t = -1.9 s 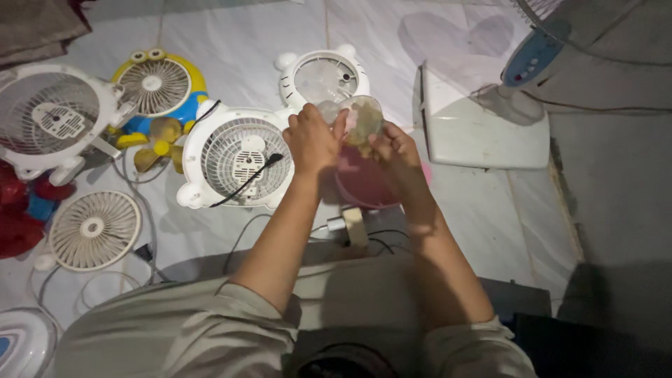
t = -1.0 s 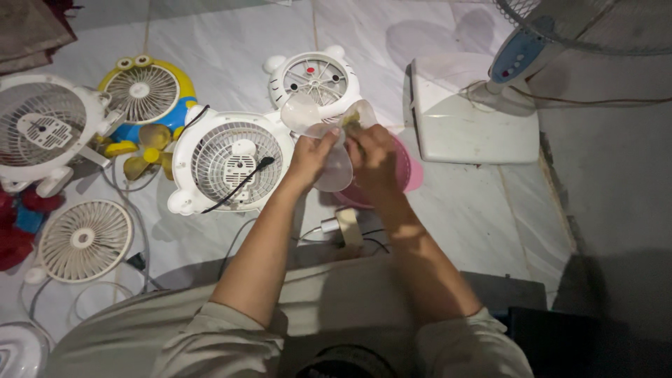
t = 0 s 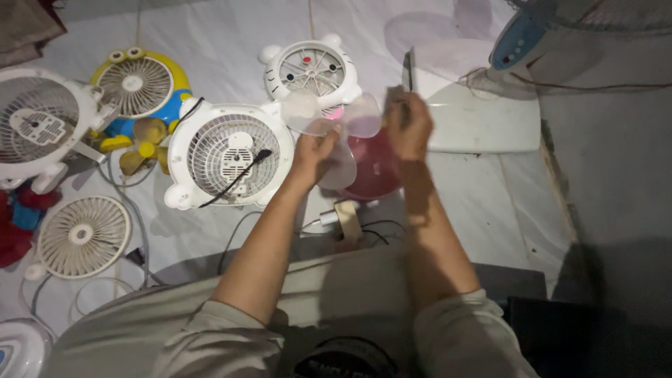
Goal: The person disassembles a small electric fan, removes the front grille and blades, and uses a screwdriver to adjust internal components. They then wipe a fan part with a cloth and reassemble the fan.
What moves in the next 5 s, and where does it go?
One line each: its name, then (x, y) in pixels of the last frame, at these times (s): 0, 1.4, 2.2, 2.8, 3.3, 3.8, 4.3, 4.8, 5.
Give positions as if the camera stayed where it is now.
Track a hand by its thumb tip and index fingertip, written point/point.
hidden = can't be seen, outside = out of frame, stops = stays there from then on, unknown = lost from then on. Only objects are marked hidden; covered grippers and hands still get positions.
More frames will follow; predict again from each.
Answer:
translucent fan blade: (330, 128) (296, 99) (279, 111) (279, 112) (285, 128) (295, 129) (296, 136) (293, 131) (288, 134)
green-yellow sponge: (397, 105) (368, 120) (304, 131) (302, 143) (340, 122) (329, 126) (349, 126) (338, 125) (347, 125)
left hand: (335, 130)/(339, 131) (287, 92)/(292, 83) (263, 115)/(306, 99) (251, 120)/(309, 92) (313, 132)/(317, 104) (310, 145)/(327, 126) (309, 147)/(336, 131) (308, 150)/(331, 135) (303, 144)/(328, 132)
right hand: (393, 107)/(399, 97) (354, 137)/(361, 124) (318, 169)/(310, 144) (316, 161)/(308, 146) (338, 137)/(342, 119) (346, 132)/(342, 125) (354, 126)/(348, 116) (355, 131)/(347, 119) (356, 131)/(354, 122)

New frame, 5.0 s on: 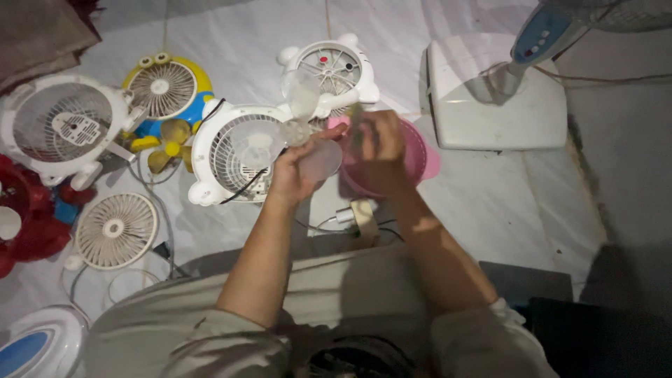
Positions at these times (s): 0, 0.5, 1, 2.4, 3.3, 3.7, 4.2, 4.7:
translucent fan blade: (296, 132) (285, 132) (274, 122) (211, 181) hidden hidden hidden hidden
green-yellow sponge: (356, 122) (359, 129) (318, 172) hidden (392, 167) (392, 167) (392, 167) hidden
white fan body with black cord: (247, 154) (247, 154) (247, 154) (247, 154) (247, 154) (257, 143) (269, 151) (226, 160)
left hand: (311, 142)/(336, 130) (291, 134)/(311, 116) (278, 114)/(289, 92) (204, 201)/(183, 177) (213, 207)/(206, 193) (234, 123)/(230, 110) (208, 130)/(200, 121) (247, 152)/(211, 131)
right hand: (364, 128)/(362, 119) (359, 131)/(355, 125) (318, 162)/(311, 155) (308, 154)/(313, 161) (282, 169)/(279, 167) (284, 223)/(282, 221) (318, 160)/(323, 150) (318, 147)/(317, 122)

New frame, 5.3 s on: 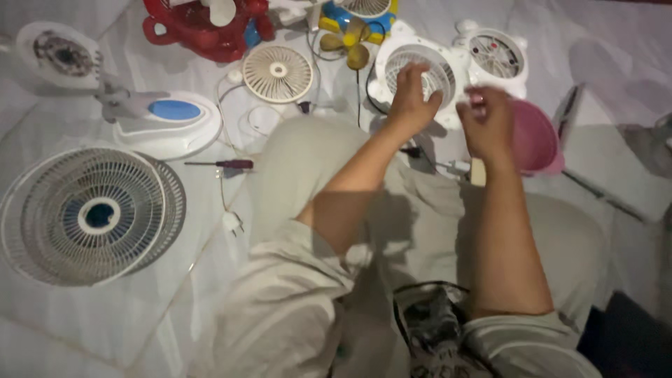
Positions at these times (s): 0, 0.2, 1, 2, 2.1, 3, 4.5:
translucent fan blade: hidden (338, 104) (338, 104) (338, 104) (338, 104) (338, 104) (454, 110)
white fan body with black cord: (418, 80) (421, 63) (424, 96) (437, 110) (439, 108) (429, 109) (441, 120)
white cat-face front grille: (495, 56) (495, 56) (495, 56) (495, 56) (495, 56) (521, 78) (542, 98)
pink plastic basin: (523, 136) (523, 136) (525, 151) (565, 207) stops
left hand: (438, 93)/(426, 65) (419, 104)/(411, 81) (378, 111)/(376, 98) (384, 100)/(383, 93) (384, 103)/(386, 85) (379, 101)/(377, 86) (443, 124)/(452, 104)
right hand: (463, 107)/(471, 92) (473, 119)/(474, 115) (481, 141)/(489, 123) (494, 139)/(500, 134) (488, 124)/(493, 116) (510, 121)/(514, 112) (481, 133)/(484, 129)

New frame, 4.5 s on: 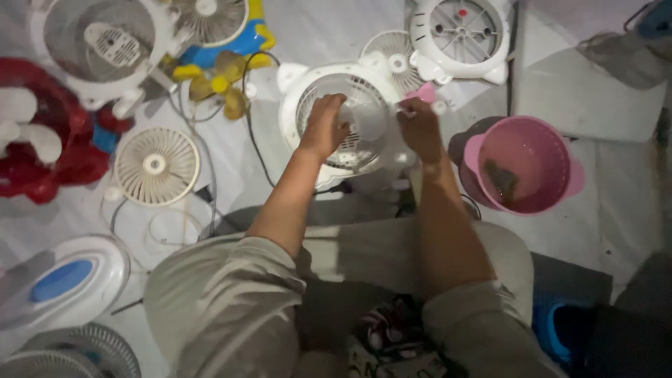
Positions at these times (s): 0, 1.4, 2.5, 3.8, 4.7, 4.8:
translucent fan blade: (349, 110) (344, 118) (295, 128) (300, 123) stops
white fan body with black cord: (342, 120) (338, 120) (292, 129) (295, 124) stops
pink plastic bow: (422, 94) (422, 94) hidden (412, 124) (418, 114) (418, 114)
left hand: (346, 125)/(345, 99) (344, 130)/(330, 87) (235, 138)/(241, 136) (231, 123)/(239, 126) stops
right hand: (400, 109)/(401, 101) (401, 104)/(405, 99) (394, 121)/(405, 117) (433, 109)/(445, 103) (389, 105)/(395, 100) (394, 101)/(399, 92)

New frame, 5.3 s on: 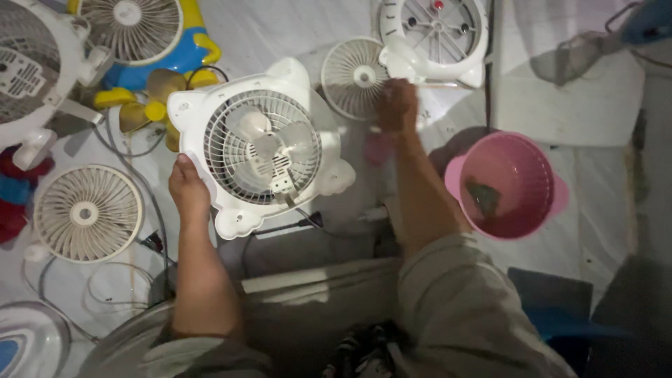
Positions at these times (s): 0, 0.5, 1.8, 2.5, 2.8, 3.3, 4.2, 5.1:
white fan body with black cord: (261, 147) (266, 150) (257, 203) (257, 203) (257, 203) (257, 203) (257, 203) (263, 194)
white cat-face front grille: (437, 27) (429, 33) (251, 172) (276, 158) (277, 160) (276, 160) (275, 163) (278, 165)
left hand: (182, 157)/(194, 158) (186, 153)/(201, 154) (189, 164)/(183, 154) (235, 165)/(204, 157) (236, 164)/(205, 157) (238, 166)/(208, 158) (239, 169)/(208, 161) (216, 152)/(219, 164)
right hand: (383, 95)/(386, 83) (418, 74)/(421, 66) (336, 131)/(350, 111) (340, 136)/(356, 122) (340, 138)/(355, 126) (338, 137)/(353, 125) (337, 137)/(351, 123) (341, 114)/(339, 128)

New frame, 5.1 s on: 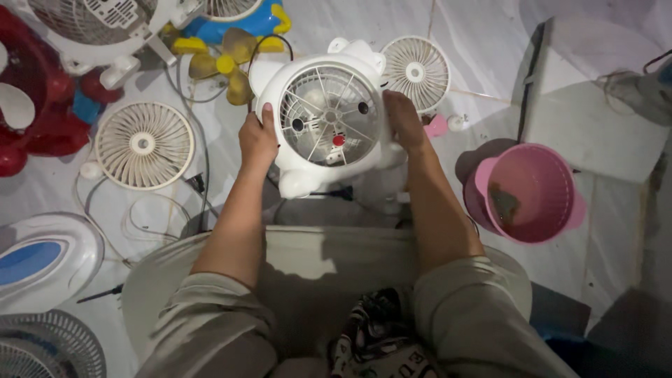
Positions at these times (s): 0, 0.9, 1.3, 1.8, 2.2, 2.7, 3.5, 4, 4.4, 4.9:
white fan body with black cord: (326, 122) (328, 124) (329, 128) (312, 112) (322, 118) (314, 121) (386, 126) (393, 108) (394, 90) (426, 117)
white cat-face front grille: (330, 117) (329, 121) (330, 122) (333, 122) (343, 122) (333, 108) (310, 102) (305, 94) (310, 79) (316, 85)
maroon-handled screwdriver: (104, 294) (104, 294) (104, 294) (104, 294) (104, 294) (106, 277) (428, 201) (380, 179) stops
left hand: (268, 107)/(265, 122) (264, 103)/(253, 81) (268, 105)/(258, 85) (272, 101)/(261, 77) (231, 117)/(212, 102) (149, 265)/(150, 263) (447, 192)/(451, 188) (362, 162)/(344, 134) (336, 57)/(301, 52) (330, 55)/(317, 60)
right hand: (387, 92)/(381, 106) (395, 139)/(401, 115) (377, 139)/(401, 110) (373, 153)/(397, 127) (377, 154)/(404, 130) (359, 150)/(389, 125) (333, 157)/(367, 136) (326, 152)/(362, 134) (322, 156)/(344, 140) (319, 157)/(360, 132)

